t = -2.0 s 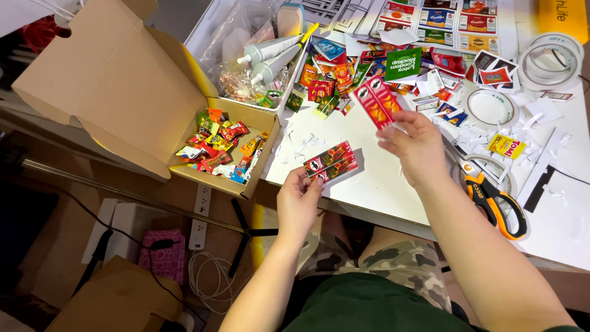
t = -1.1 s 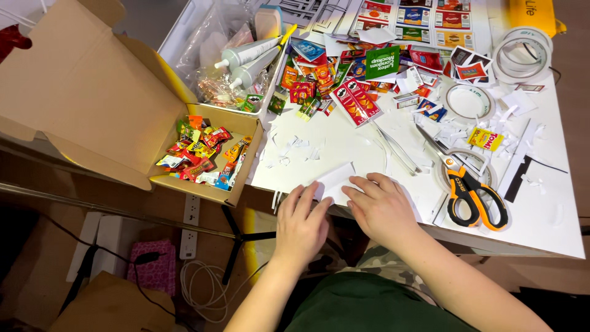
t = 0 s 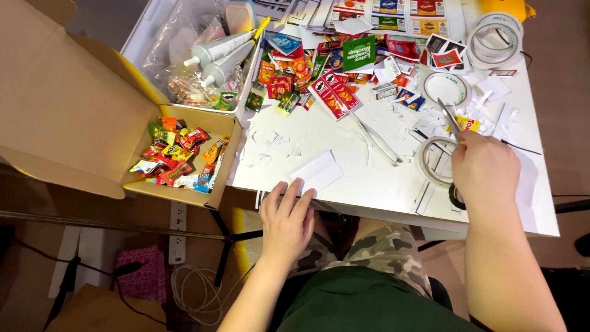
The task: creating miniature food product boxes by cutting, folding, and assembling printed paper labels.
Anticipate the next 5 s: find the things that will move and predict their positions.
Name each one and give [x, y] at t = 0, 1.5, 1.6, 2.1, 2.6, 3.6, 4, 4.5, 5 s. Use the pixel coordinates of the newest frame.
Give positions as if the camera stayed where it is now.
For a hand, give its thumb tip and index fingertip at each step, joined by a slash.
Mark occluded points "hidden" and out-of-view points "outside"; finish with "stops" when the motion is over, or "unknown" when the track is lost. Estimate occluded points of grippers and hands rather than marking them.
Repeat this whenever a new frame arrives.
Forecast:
orange and black scissors: [454, 126] [435, 127] [433, 126] [434, 171] stops
thin white tape roll: [441, 160] [441, 160] [441, 160] [418, 160] [434, 135] [357, 189] [319, 187] [316, 186] [348, 184]
left hand: [307, 210]/[311, 191] [305, 209]/[310, 190] [305, 209]/[308, 190] [308, 208]/[311, 189] [308, 208]/[311, 190] [341, 219]/[341, 205] [316, 215]/[314, 205] [321, 205]/[318, 195] [336, 208]/[329, 191]
right hand: [465, 148]/[462, 137] [441, 149]/[438, 138] [436, 148]/[432, 137] [385, 180]/[392, 175] [440, 143]/[436, 143] [396, 169]/[373, 180] [363, 164]/[340, 154] [363, 197]/[352, 185] [351, 201]/[351, 189]

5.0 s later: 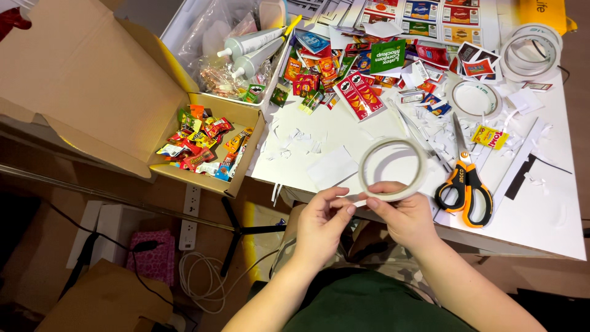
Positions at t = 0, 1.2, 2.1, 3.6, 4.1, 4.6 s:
dark red Pringles label with white back: [333, 168] [330, 164] [323, 196] [344, 192] stops
thin white tape roll: [393, 170] [440, 159] [411, 182] [406, 186] [410, 188] [420, 193]
left hand: [354, 208]/[348, 190] [306, 189]/[312, 184] [324, 192]/[302, 177] [355, 216]/[348, 198] [358, 217]/[348, 201] [361, 217]/[352, 202]
right hand: [369, 202]/[370, 190] [397, 178]/[411, 165] [375, 205]/[389, 189] [370, 212]/[382, 195] [375, 215]/[386, 199] [378, 213]/[391, 200]

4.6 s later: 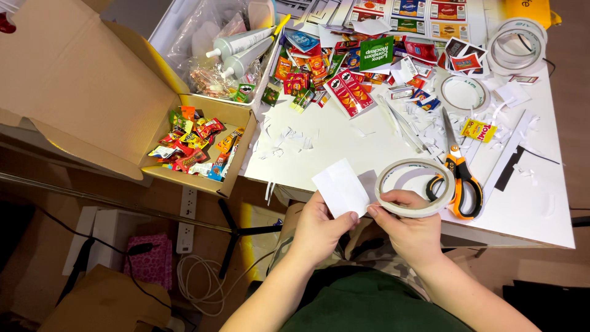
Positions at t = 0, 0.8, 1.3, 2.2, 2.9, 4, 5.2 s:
dark red Pringles label with white back: [340, 190] [340, 187] [341, 189] [352, 194] [355, 206] [365, 214] [372, 195]
thin white tape roll: [414, 188] [408, 190] [411, 211] [434, 185] [430, 189] [421, 196] [438, 180]
left hand: [356, 213]/[346, 198] [361, 207]/[353, 200] [362, 212]/[355, 203] [379, 217]/[362, 203] [346, 197]/[345, 184] [361, 207]/[362, 205] [370, 184]/[366, 173]
right hand: [372, 208]/[385, 196] [370, 209]/[379, 200] [364, 215]/[368, 216] [377, 205]/[399, 181] [387, 200]/[397, 186] [378, 201]/[385, 195] [405, 177]/[410, 169]

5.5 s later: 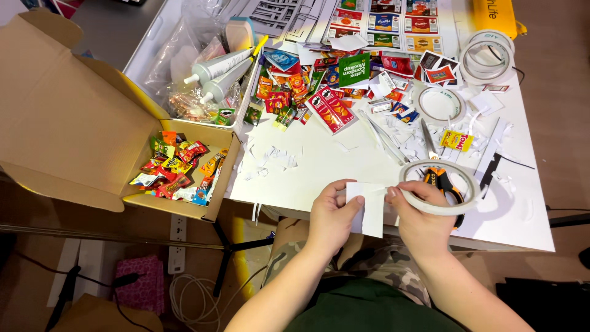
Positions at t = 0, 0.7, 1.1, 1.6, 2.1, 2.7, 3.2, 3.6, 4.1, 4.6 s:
dark red Pringles label with white back: [366, 208] [372, 208] [374, 211] [374, 214] [373, 216] [371, 216] [371, 215] [367, 222] [365, 230] [370, 237]
thin white tape roll: [439, 187] [428, 185] [433, 190] [433, 193] [433, 192] [434, 194] [434, 196] [424, 196] [420, 201] [423, 191]
left hand: [361, 198]/[356, 183] [368, 197]/[367, 185] [366, 196]/[368, 185] [368, 193]/[369, 187] [370, 196]/[371, 192] [367, 196]/[366, 194] [367, 198]/[366, 196] [372, 202]/[361, 184] [367, 205]/[359, 192] [374, 211]/[365, 201]
right hand: [392, 189]/[401, 185] [387, 188]/[399, 184] [390, 188]/[404, 184] [390, 191]/[403, 187] [387, 191]/[400, 188] [384, 193]/[397, 189] [384, 194]/[397, 190] [375, 201]/[388, 195] [373, 209]/[384, 204] [377, 212]/[390, 207]

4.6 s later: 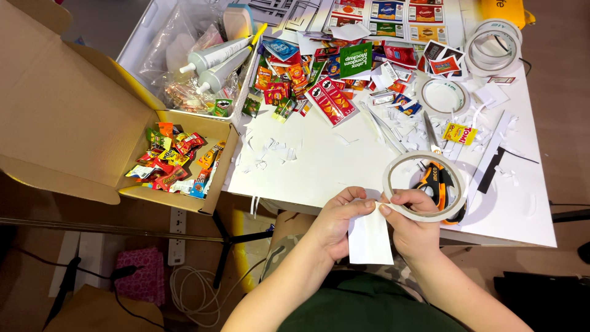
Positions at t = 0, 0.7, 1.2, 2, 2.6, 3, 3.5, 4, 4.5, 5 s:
dark red Pringles label with white back: [370, 232] [370, 234] [363, 220] [367, 225] [373, 211] [362, 195] [367, 191] [366, 198] [364, 208] [362, 212]
thin white tape roll: [424, 186] [439, 210] [466, 191] [446, 186] [458, 188] [451, 188] [435, 189] [436, 186] [438, 178] [436, 176]
left hand: [374, 207]/[365, 197] [381, 207]/[365, 196] [365, 194]/[351, 179] [363, 201]/[349, 182] [366, 224]/[362, 201] [346, 203]/[338, 190] [354, 205]/[348, 199] [360, 217]/[360, 205] [341, 199]/[361, 206] [346, 205]/[345, 198]
right hand: [377, 208]/[390, 203] [383, 211]/[392, 220] [407, 217]/[426, 195] [381, 201]/[412, 182] [395, 190]/[430, 175] [396, 190]/[430, 173] [379, 198]/[410, 174] [377, 198]/[408, 173] [381, 196]/[410, 165] [375, 201]/[402, 167]

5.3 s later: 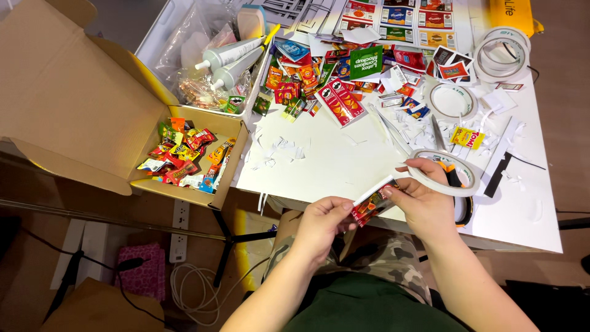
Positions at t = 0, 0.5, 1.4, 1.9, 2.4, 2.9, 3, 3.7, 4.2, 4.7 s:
dark red Pringles label with white back: [372, 203] [370, 201] [366, 191] [371, 191] [371, 203] [368, 207] [367, 207] [366, 207] [367, 207] [374, 200]
thin white tape roll: [442, 172] [431, 168] [416, 200] [437, 167] [402, 165] [393, 170] [392, 169] [392, 169] [392, 170] [405, 149]
left hand: [352, 204]/[355, 205] [346, 204]/[340, 199] [361, 228]/[361, 231] [355, 228]/[349, 193] [348, 228]/[352, 199] [343, 230]/[352, 205] [342, 230]/[352, 204] [335, 224]/[344, 201] stops
right hand: [383, 192]/[408, 162] [384, 183]/[396, 165] [378, 219]/[376, 211] [394, 183]/[405, 172] [364, 182]/[372, 173] [359, 187]/[365, 181] [359, 188]/[363, 182] [360, 188]/[363, 182] [361, 191]/[362, 178] [378, 173]/[381, 161]

